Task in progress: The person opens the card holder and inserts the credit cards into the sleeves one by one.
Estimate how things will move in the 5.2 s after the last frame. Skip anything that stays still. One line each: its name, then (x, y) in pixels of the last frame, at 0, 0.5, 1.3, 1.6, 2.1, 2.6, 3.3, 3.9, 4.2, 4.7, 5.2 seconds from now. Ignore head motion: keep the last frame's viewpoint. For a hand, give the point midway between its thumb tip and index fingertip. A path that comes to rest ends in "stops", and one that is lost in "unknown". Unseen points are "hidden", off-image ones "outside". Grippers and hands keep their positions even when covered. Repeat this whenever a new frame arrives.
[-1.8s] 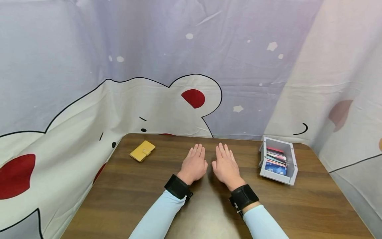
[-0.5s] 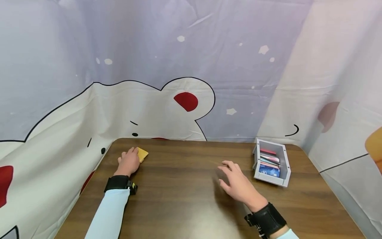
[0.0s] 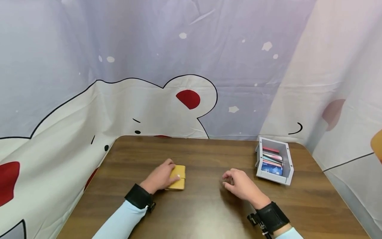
yellow card holder: (176, 177) (206, 192) (213, 195) (213, 195) (212, 193) (213, 193) (211, 192) (205, 192) stops
left hand: (178, 174) (207, 192) (216, 196) (215, 196) (215, 195) (214, 197) (218, 198) (193, 194) (191, 199) (213, 192) (212, 190)
right hand: (225, 183) (221, 192) (214, 192) (215, 192) (225, 193) (231, 192) (226, 195) stops

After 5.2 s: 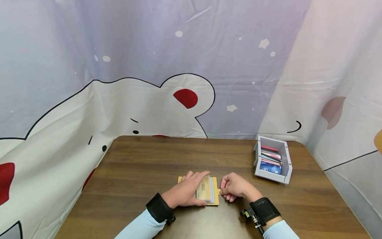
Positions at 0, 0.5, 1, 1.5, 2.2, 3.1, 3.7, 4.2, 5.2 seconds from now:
left hand: (210, 189) (205, 192) (194, 194) (214, 196) (195, 192) (191, 195) stops
right hand: (222, 194) (222, 194) (222, 194) (222, 194) (222, 194) (260, 168) (270, 169) (270, 167) (271, 165)

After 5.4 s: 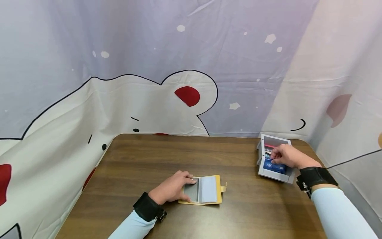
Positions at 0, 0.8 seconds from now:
blue VIP card: (275, 165) (277, 154)
right hand: (274, 163) (279, 151)

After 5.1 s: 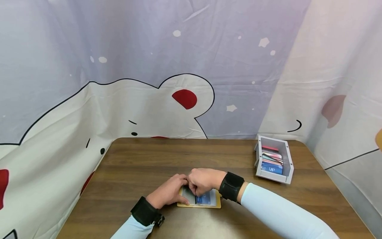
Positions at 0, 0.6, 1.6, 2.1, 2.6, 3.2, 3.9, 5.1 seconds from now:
blue VIP card: (272, 169) (272, 169) (272, 169) (272, 166) (272, 156) (257, 156) (222, 178) (221, 173)
left hand: (191, 197) (192, 194) (192, 195) (192, 195) (192, 195) (193, 195) (202, 195) (214, 193)
right hand: (198, 196) (203, 190) (268, 161) (269, 164) (272, 156) (257, 156) (225, 176) (224, 172)

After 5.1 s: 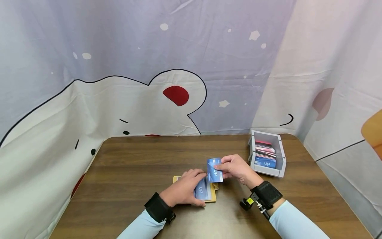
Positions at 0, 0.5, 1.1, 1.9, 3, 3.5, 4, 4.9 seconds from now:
blue VIP card: (215, 170) (216, 170) (212, 172) (199, 183) (188, 188) stops
blue VIP card: (265, 163) (265, 163) (265, 163) (265, 163) (265, 163) (265, 163) (265, 163) (265, 147)
left hand: (208, 190) (208, 187) (201, 190) (189, 188) (190, 186) (190, 190) stops
right hand: (218, 169) (219, 169) (213, 166) (200, 177) (191, 181) (209, 166) (265, 150) (261, 145)

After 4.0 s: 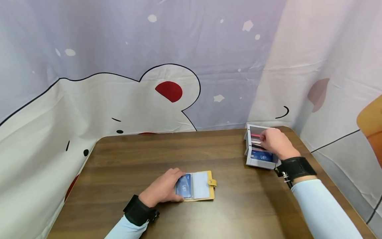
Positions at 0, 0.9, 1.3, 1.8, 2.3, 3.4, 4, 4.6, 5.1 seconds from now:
blue VIP card: (261, 156) (261, 142) (238, 134) (194, 169) (188, 185) (192, 190) (196, 193) (200, 192) (201, 188)
right hand: (261, 144) (257, 139) (239, 134) (194, 169) (185, 184) (189, 185) (190, 190) (195, 188) (194, 183)

